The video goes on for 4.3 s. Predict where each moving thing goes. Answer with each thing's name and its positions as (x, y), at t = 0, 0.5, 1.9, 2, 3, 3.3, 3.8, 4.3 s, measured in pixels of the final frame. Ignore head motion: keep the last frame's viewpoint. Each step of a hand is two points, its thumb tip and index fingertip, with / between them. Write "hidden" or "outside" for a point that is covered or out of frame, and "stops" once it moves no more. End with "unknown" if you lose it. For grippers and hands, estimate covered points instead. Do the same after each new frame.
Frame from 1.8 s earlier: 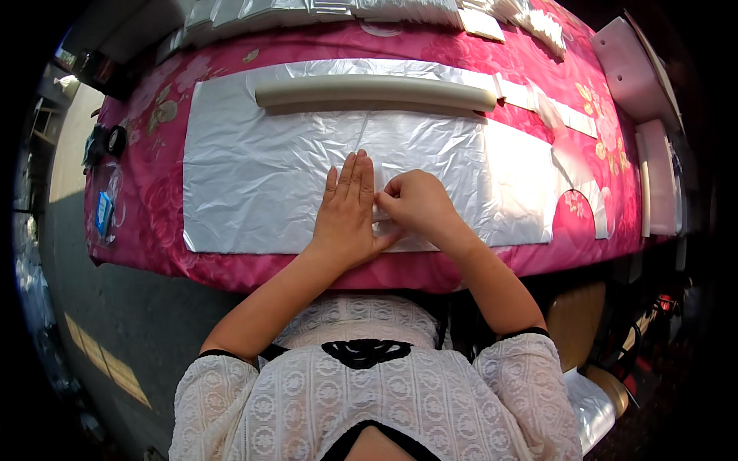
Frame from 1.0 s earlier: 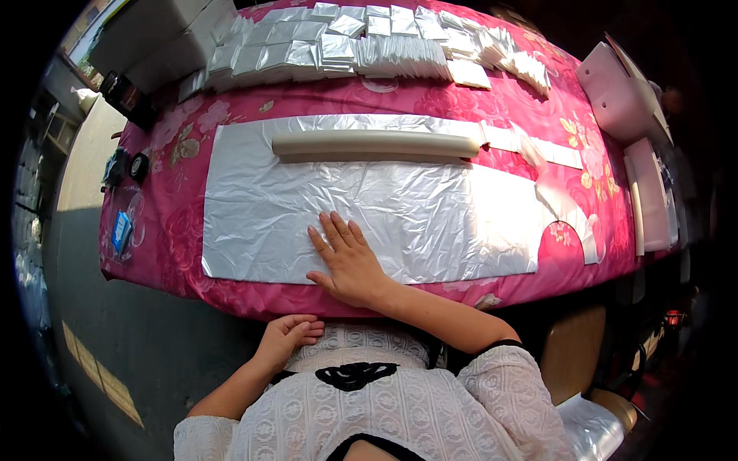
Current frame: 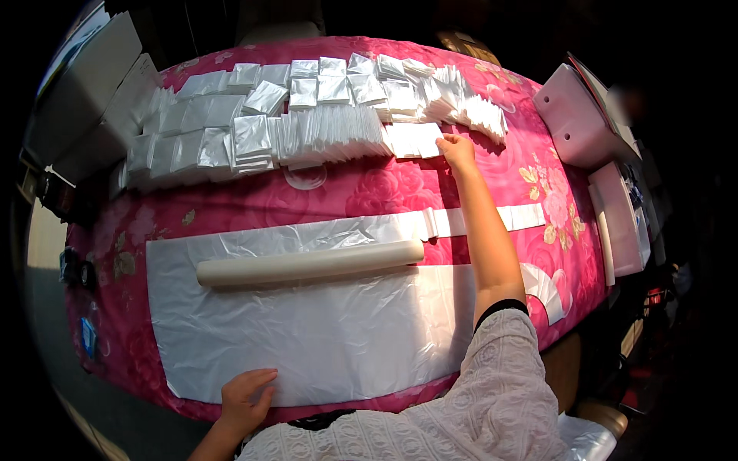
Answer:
white plastic tube: (311, 264) (298, 272) (371, 343) (380, 347) (398, 346) stops
thin translucent plastic apron: (323, 317) (323, 317) (323, 317) (323, 317) (376, 326) (322, 309) (322, 319) (340, 313)
left hand: (272, 390)/(273, 376) (289, 369)/(294, 355) (384, 370)/(378, 322) (395, 376)/(386, 326) (347, 364)/(348, 342) (233, 352)/(230, 332) (285, 374)/(280, 370) (218, 334)/(224, 330)
right hand: (433, 139)/(436, 138) (371, 281)/(366, 250) (405, 361)/(406, 334) (450, 316)/(451, 292) (362, 425)/(355, 409) (411, 404)/(431, 379) (293, 397)/(299, 376) (501, 294)/(501, 294)

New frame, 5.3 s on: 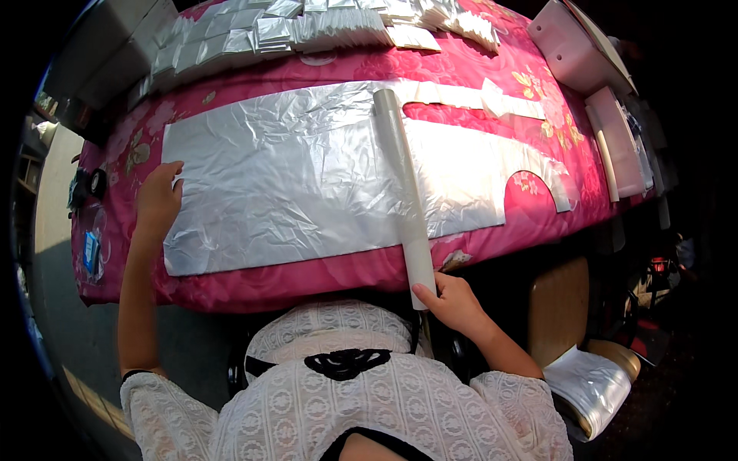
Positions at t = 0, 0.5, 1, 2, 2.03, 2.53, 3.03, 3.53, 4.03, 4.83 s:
white plastic tube: (408, 196) (408, 198) (401, 202) (412, 196) (412, 196) (412, 196) (412, 196) (410, 202) (397, 200) (266, 215)
thin translucent plastic apron: (311, 184) (320, 181) (329, 175) (359, 131) (356, 127) (357, 166) (308, 172) (315, 173) (299, 173) (254, 187)
left hand: (187, 181)/(187, 162) (388, 203)/(385, 165) (385, 211)/(379, 168) (322, 131)/(339, 109) (304, 123)/(334, 108) (218, 192)/(216, 183) (170, 208)/(163, 193) (220, 221)/(212, 199) (225, 238)/(218, 214) (201, 280)/(190, 261)

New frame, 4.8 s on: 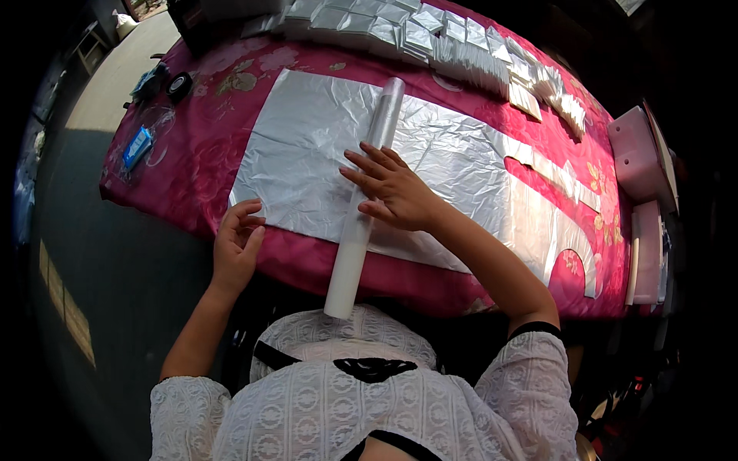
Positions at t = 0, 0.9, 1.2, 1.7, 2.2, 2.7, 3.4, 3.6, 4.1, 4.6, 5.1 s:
white plastic tube: (363, 198) (267, 177) (318, 161) (345, 208) (328, 249) (318, 262) (393, 218) (400, 205) (405, 203) (433, 217) (429, 123)
thin translucent plastic apron: (352, 167) (283, 151) (330, 135) (370, 165) (361, 208) (380, 189) (399, 188) (405, 177) (404, 177) (402, 188) (397, 197)
left hand: (260, 230)/(258, 207) (269, 273)/(264, 243) (313, 269)/(319, 241) (327, 259)/(326, 247) (294, 292)/(318, 299) (282, 312)/(306, 312) (367, 231)/(383, 195) (375, 286)/(394, 233) (383, 305)/(394, 249) (378, 295)/(400, 256) (369, 291)/(394, 269)
right hand: (358, 207)/(344, 168) (261, 134)/(293, 97) (308, 110)/(317, 105) (345, 165)/(356, 158) (417, 135)/(410, 139) (440, 127)/(437, 130) (439, 119)/(435, 122) (437, 121)/(434, 126) (416, 215)/(410, 182) (447, 234)/(444, 201) (436, 126)/(429, 102)

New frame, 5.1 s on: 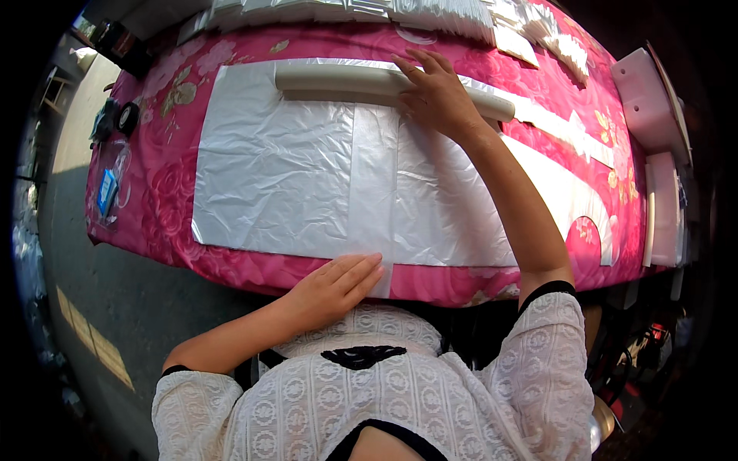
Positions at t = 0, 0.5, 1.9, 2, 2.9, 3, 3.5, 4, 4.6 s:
thin translucent plastic apron: (372, 184) (374, 211) (379, 160) (379, 160) (376, 178) (375, 178) (385, 183) (399, 171) (417, 156)
left hand: (356, 295)/(379, 270) (351, 294)/(357, 283) (363, 203)/(375, 168) (361, 199)/(376, 173) (359, 186)/(331, 147) (357, 180)/(330, 129) (406, 222)/(370, 145) (319, 304)/(329, 294) (309, 278)/(311, 251)
right hand: (408, 92)/(393, 65) (400, 235)/(375, 215) (409, 175)/(387, 155) (409, 176)/(387, 159) (388, 177)/(403, 192) (387, 177)/(401, 192) (396, 196)/(413, 197) (325, 209)/(329, 160) (441, 153)/(441, 148)

